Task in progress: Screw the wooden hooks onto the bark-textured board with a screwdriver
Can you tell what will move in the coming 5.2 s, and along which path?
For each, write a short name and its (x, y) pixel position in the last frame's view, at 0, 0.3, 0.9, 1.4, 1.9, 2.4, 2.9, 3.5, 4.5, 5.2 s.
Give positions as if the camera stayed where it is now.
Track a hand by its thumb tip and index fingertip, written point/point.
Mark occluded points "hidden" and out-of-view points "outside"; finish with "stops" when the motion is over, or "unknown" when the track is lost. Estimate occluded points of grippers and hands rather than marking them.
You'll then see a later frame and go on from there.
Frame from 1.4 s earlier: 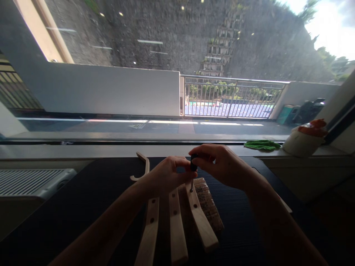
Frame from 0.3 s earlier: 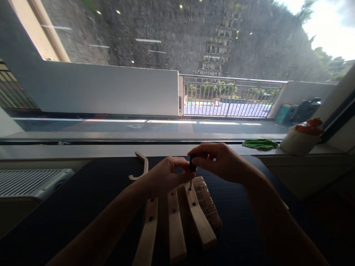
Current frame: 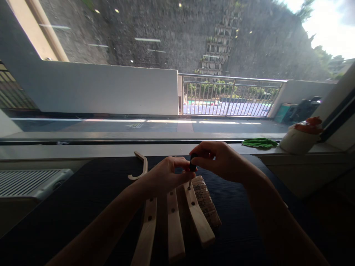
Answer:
left hand: (196, 175)/(200, 172) (196, 175)/(200, 172) (195, 175)/(200, 172) (196, 175)/(200, 173) (197, 176)/(201, 174) (196, 176)/(200, 175) (197, 175)/(200, 175) (196, 181)/(199, 175) (194, 179)/(194, 179) (187, 174)/(191, 171)

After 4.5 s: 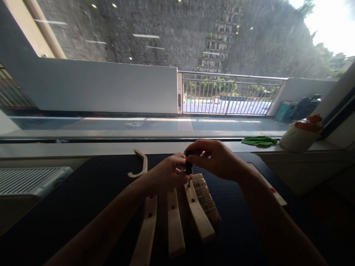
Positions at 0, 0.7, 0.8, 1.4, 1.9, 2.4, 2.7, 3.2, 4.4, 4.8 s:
stubby black-handled screwdriver: (189, 165) (190, 166) (194, 164) (189, 165) (185, 166) (177, 168) (186, 166) (191, 164) (187, 162) (188, 162)
bark-textured board with three wooden hooks: (178, 207) (178, 207) (178, 207) (175, 209) (175, 211) (175, 212) (175, 216) (176, 209) stops
left hand: (194, 176)/(194, 177) (187, 171)/(191, 169) (183, 182)/(189, 186) (183, 200)/(185, 206) (184, 202)/(183, 210) (186, 202)/(186, 213) (183, 202)/(188, 204) (193, 174)/(189, 174) (190, 171)/(190, 176) (190, 171)/(191, 173)
right hand: (190, 159)/(185, 155) (189, 159)/(190, 156) (191, 162)/(193, 163) (187, 166)/(193, 178) (181, 168)/(189, 178) (171, 170)/(183, 176) (182, 168)/(190, 180) (187, 168)/(196, 171) (190, 153)/(182, 147) (190, 157)/(183, 147)

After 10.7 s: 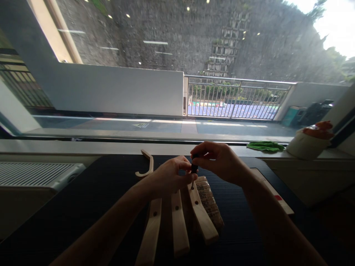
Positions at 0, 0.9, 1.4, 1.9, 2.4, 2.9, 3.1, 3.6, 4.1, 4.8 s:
left hand: (198, 176)/(196, 180) (198, 176)/(198, 179) (197, 176)/(196, 180) (199, 176)/(198, 181) (202, 174)/(199, 169) (200, 174)/(201, 172) (199, 174)/(196, 168) (196, 173)/(196, 171) (199, 168)/(198, 175) (201, 166)/(202, 156)
right hand: (195, 162)/(192, 155) (199, 162)/(193, 155) (202, 159)/(192, 153) (202, 161)/(193, 156) (200, 162)/(192, 157) (201, 160)/(193, 156) (201, 160)/(194, 156) (200, 161)/(194, 157) (200, 154)/(195, 155) (202, 184)/(200, 177)

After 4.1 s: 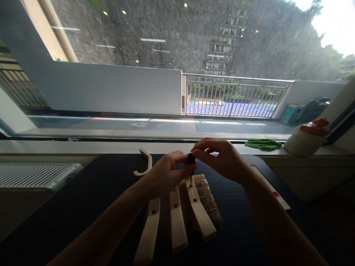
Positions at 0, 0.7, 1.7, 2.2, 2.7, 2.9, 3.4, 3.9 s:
left hand: (197, 166)/(196, 172) (199, 164)/(200, 153) (196, 161)/(193, 156) (195, 160)/(194, 155) (195, 160)/(196, 154) stops
right hand: (197, 152)/(192, 153) (201, 182)/(198, 175) (202, 180)/(197, 169) (193, 176)/(189, 174) (196, 171)/(191, 171) (202, 169)/(194, 165) (196, 174)/(189, 173) (194, 176)/(190, 172)

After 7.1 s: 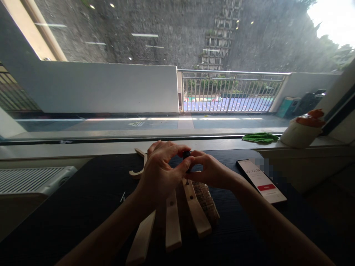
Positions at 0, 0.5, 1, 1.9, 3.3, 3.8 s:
right hand: (187, 178)/(183, 171) (187, 179)/(183, 171) (187, 178)/(184, 171) (187, 178)/(184, 171) (189, 172)/(187, 171) (189, 172)/(184, 169)

